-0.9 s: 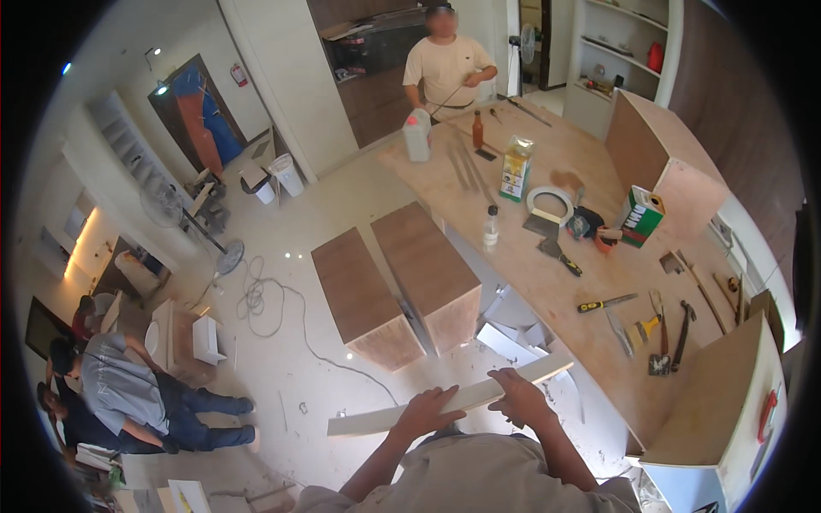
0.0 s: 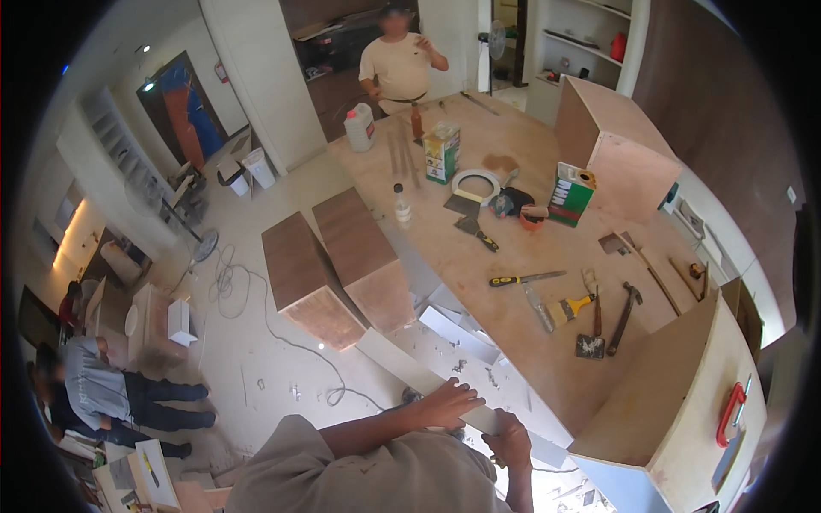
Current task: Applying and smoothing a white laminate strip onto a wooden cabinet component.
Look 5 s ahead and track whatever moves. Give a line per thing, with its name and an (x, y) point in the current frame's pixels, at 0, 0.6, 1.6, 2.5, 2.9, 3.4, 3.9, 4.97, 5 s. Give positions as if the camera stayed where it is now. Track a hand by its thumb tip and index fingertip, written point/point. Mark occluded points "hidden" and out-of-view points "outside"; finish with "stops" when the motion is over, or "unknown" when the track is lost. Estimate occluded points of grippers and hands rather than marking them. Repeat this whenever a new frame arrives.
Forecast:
long white laminated strip: (455, 400) (446, 372) (461, 295) (634, 342) (710, 421) (694, 443) stops
yellow cloth rag: hidden hidden (482, 411) (535, 458) (669, 468) (734, 439) (722, 419) stops
left hand: (462, 422)/(482, 398) (438, 381)/(456, 362) (453, 317)/(455, 312) (389, 355)/(386, 348) (407, 351)/(403, 352) (429, 373)/(427, 373) (422, 369)/(418, 369) (348, 373)/(348, 376) (342, 376)/(341, 380)
right hand: (484, 435)/(495, 410) (470, 403)/(482, 383) (465, 377)/(491, 366) (567, 422)/(595, 433) (690, 439)/(691, 450) (763, 406)/(761, 417) unknown

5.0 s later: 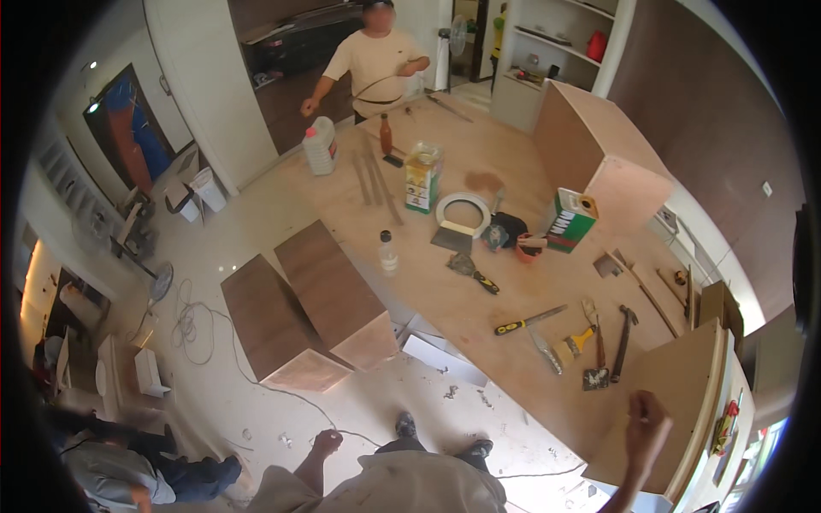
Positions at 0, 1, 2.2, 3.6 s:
left hand: (342, 434)/(342, 437) outside/(389, 506) outside (306, 509)/(305, 508)
right hand: (637, 397)/(636, 395) (482, 421)/(475, 406) (366, 445)/(354, 434) (222, 418)/(225, 413)

